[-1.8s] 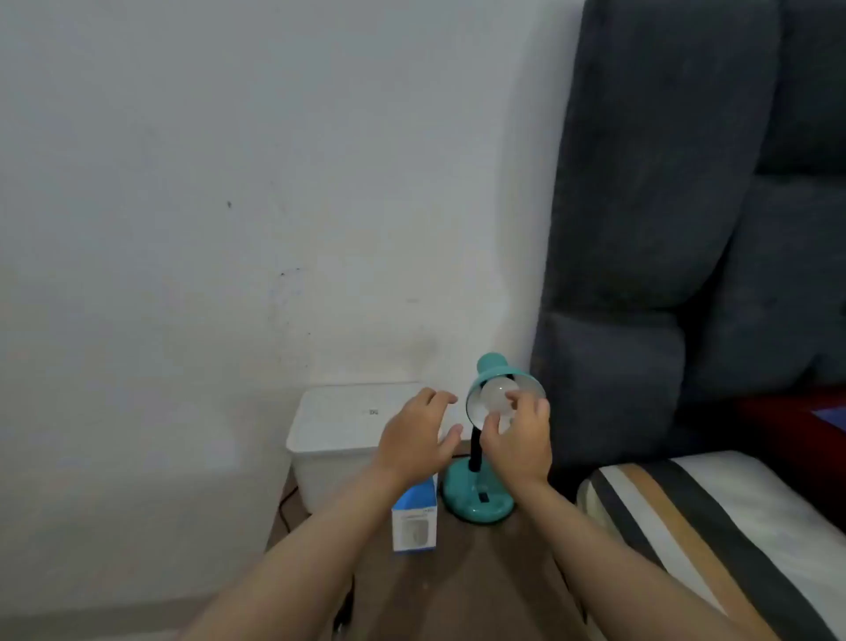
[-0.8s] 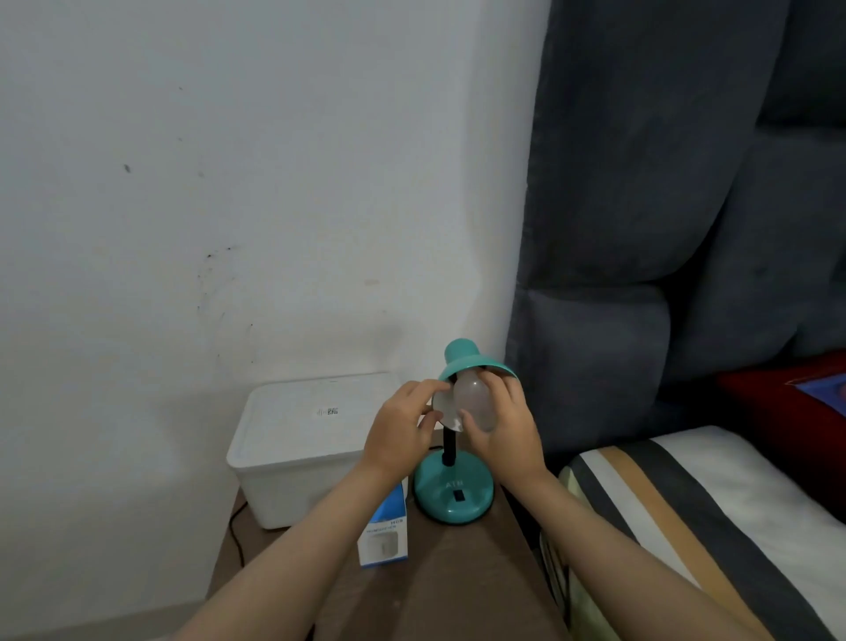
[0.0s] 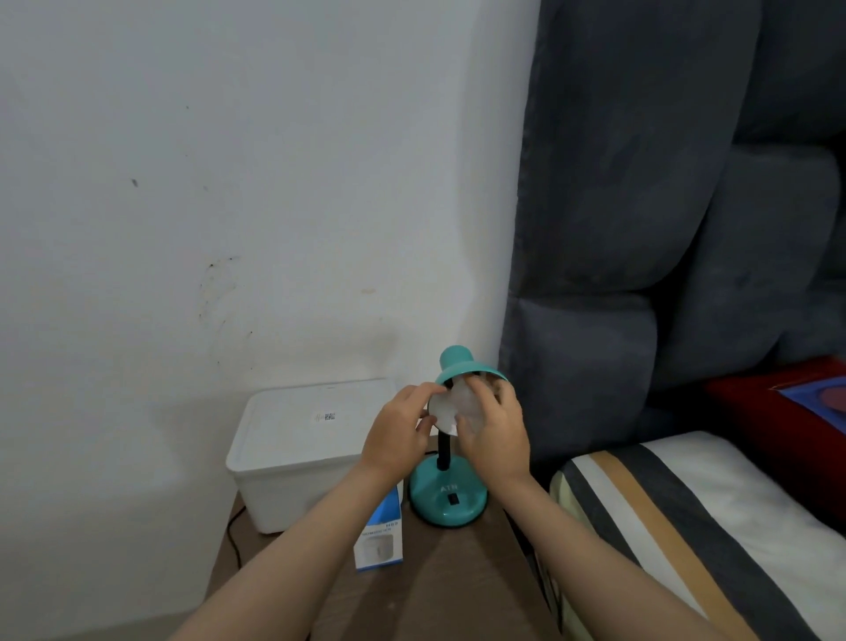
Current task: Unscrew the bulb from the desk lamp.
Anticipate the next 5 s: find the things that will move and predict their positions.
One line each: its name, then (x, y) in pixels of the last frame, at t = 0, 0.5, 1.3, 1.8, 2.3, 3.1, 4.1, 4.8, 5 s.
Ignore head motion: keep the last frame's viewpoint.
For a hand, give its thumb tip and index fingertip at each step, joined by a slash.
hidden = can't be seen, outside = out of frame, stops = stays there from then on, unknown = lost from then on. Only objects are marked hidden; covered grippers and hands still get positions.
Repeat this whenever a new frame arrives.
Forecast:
right hand: (459, 415)/(470, 374) (460, 413)/(476, 377) (455, 393)/(485, 383) (453, 398)/(484, 377) (451, 415)/(476, 377) (457, 409)/(476, 380) (456, 415)/(481, 377) (460, 414)/(480, 379) (464, 420)/(467, 376)

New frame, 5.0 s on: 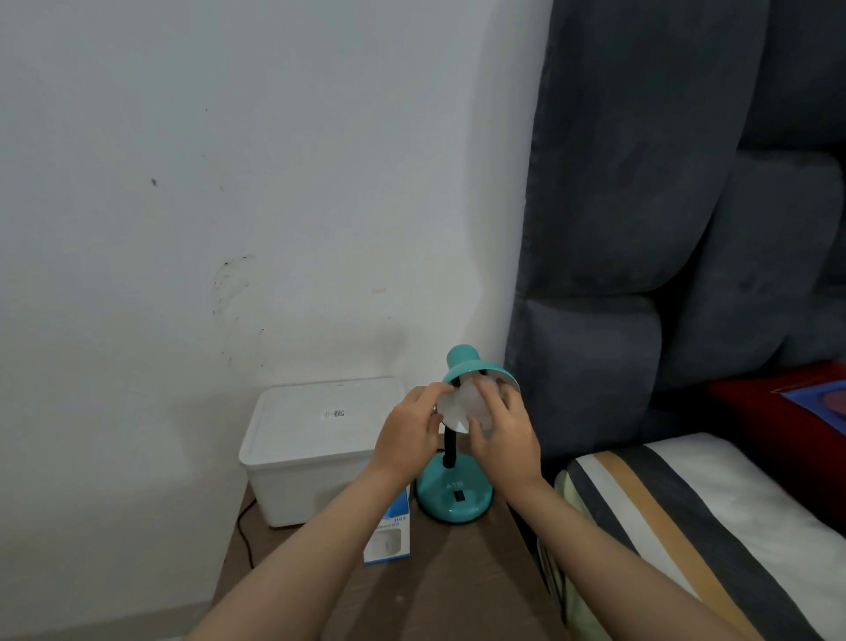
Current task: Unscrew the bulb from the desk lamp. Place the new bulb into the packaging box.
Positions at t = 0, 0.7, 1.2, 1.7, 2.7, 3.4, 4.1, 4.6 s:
white light bulb: (473, 397) (487, 402) (496, 405) (478, 514) (386, 535) (368, 556) (347, 579) (347, 579)
blue and white bulb packaging box: (389, 529) (389, 529) (389, 529) (389, 529) (382, 516) (383, 519) (376, 535) (376, 547)
left hand: (437, 416)/(452, 389) (439, 416)/(458, 390) (438, 416)/(455, 389) (409, 471)/(402, 441) (378, 506)/(361, 486) (378, 524)/(369, 495) (377, 536)/(354, 483) (380, 551)/(357, 489)
right hand: (472, 417)/(475, 375) (468, 422)/(484, 379) (474, 420)/(481, 383) (464, 494)/(499, 463) (426, 525)/(443, 499) (406, 525)/(401, 491) (402, 529)/(397, 468) (399, 524)/(400, 484)

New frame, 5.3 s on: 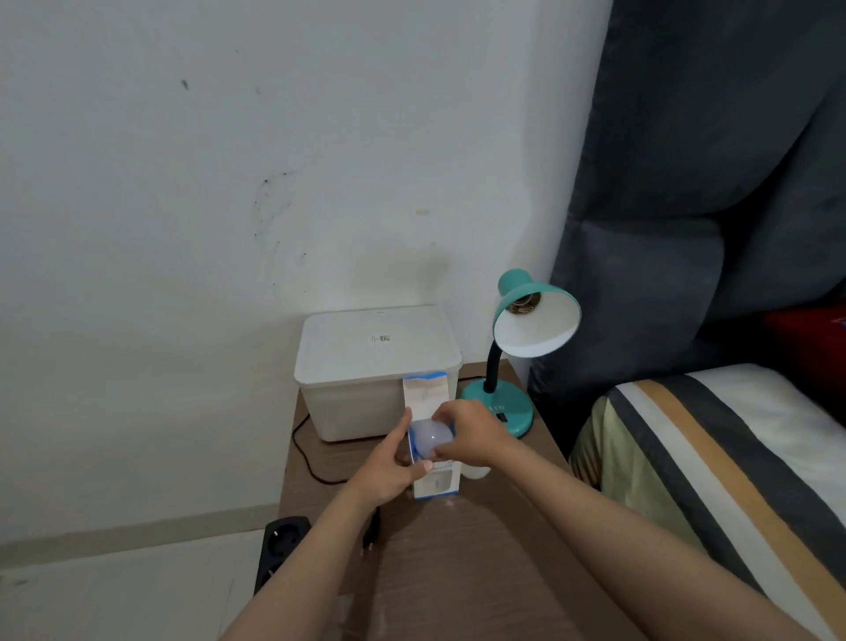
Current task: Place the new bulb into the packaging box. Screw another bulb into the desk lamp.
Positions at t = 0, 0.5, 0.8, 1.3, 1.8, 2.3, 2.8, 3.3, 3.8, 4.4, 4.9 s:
white light bulb: (431, 437) (470, 410) (482, 448) (482, 457) (484, 458) (484, 460) (482, 467) (483, 469) (485, 461) (586, 362) (548, 331)
left hand: (434, 464)/(406, 409) (430, 464)/(404, 411) (433, 464)/(405, 410) (431, 459)/(392, 409) (429, 460)/(419, 426) (433, 455)/(419, 420) (425, 452)/(415, 415) (424, 450)/(420, 423) (434, 441)/(419, 416) (495, 373)/(485, 340) (499, 326)/(507, 303)
right hand: (430, 451)/(435, 420) (477, 402)/(458, 387) (449, 408)/(461, 418) (440, 427)/(453, 393) (450, 439)/(454, 429) (451, 437)/(455, 430) (449, 439)/(452, 436) (445, 447)/(452, 435) (464, 421)/(463, 415) (583, 340)/(596, 334) (531, 346)/(559, 311)

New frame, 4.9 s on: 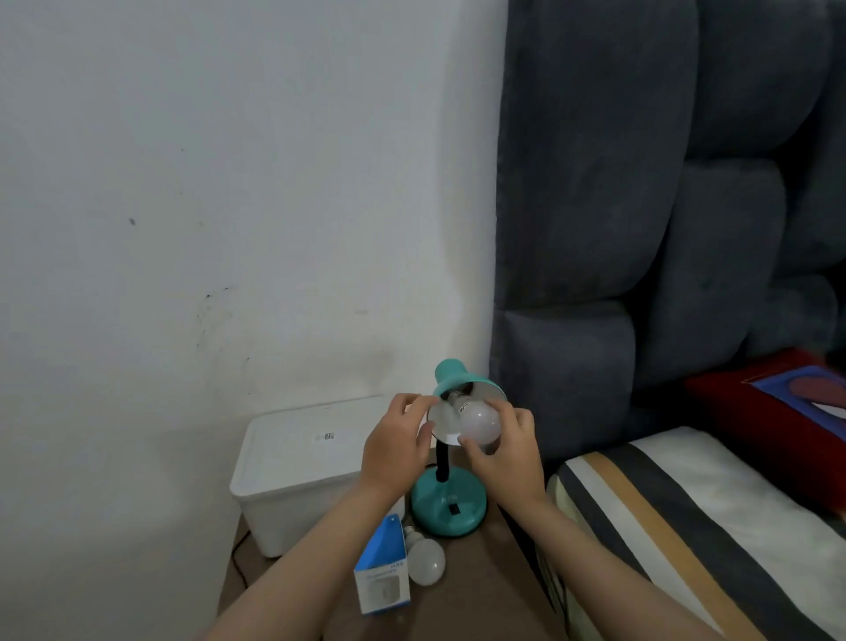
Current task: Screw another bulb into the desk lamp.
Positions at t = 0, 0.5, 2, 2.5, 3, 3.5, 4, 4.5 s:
white light bulb: (476, 420) (469, 410) stops
right hand: (462, 437)/(484, 400) (454, 427)/(471, 395) (449, 427)/(469, 395) (456, 431)/(464, 396) (449, 412)/(483, 403) (452, 415)/(485, 408) (452, 420)/(487, 410) (448, 425)/(480, 401)

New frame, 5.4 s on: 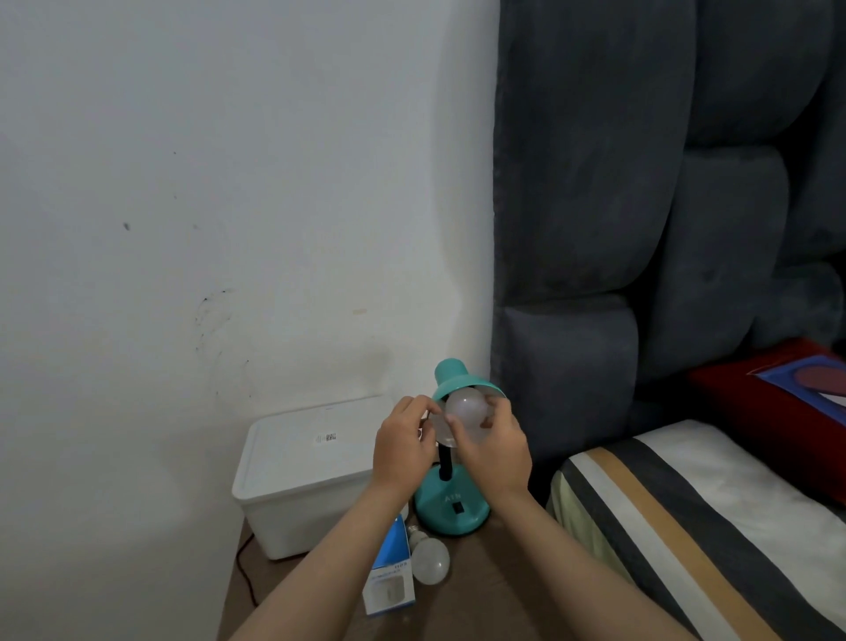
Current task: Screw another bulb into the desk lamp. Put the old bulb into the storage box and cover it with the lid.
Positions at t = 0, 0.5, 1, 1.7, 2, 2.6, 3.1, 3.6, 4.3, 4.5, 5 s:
white storage box lid: (319, 443) (319, 443) (319, 443) (319, 443) (319, 443) (319, 443) (319, 443) (319, 443) (323, 443) (322, 445) (310, 426)
left hand: (426, 425)/(439, 414) (426, 424)/(440, 414) (426, 422)/(439, 413) (426, 422)/(439, 413) (428, 422)/(439, 413) (425, 424)/(437, 414) (428, 420)/(439, 413) (351, 461)/(345, 442) (299, 482)/(262, 456) (299, 484)/(260, 457) (287, 488)/(242, 453)
right hand: (450, 415)/(484, 402) (451, 420)/(480, 401) (455, 423)/(477, 393) (449, 427)/(479, 398) (455, 422)/(475, 393) (454, 430)/(472, 394) (450, 422)/(475, 392) (383, 480)/(389, 462) (351, 469)/(390, 426) (349, 471)/(389, 429) (338, 461)/(380, 404)

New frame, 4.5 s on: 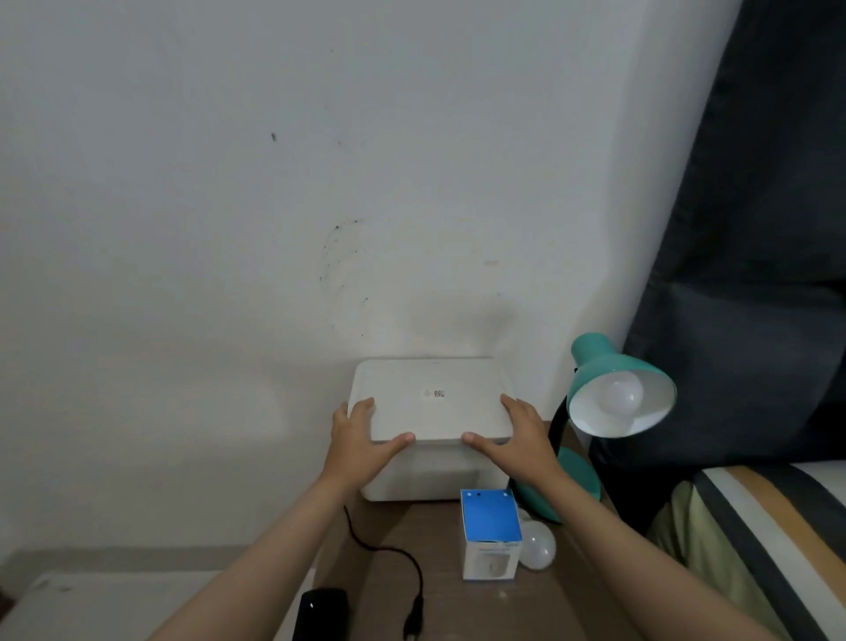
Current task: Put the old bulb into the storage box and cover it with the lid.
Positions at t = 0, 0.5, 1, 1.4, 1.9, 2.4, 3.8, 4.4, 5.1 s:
white light bulb: (535, 543) (535, 543) (535, 543) (535, 543) (535, 543) (528, 541) (456, 389) stops
white storage box lid: (431, 398) (424, 377) (492, 635) outside outside outside outside outside outside
left hand: (412, 435)/(371, 398) (407, 439)/(362, 392) outside outside outside (409, 463)/(360, 430) (401, 418)/(339, 401) (399, 466)/(346, 459) outside
right hand: (464, 433)/(504, 396) (463, 423)/(507, 370) outside outside outside (533, 566)/(526, 514) (453, 397)/(461, 368) (573, 610)/(577, 575) outside

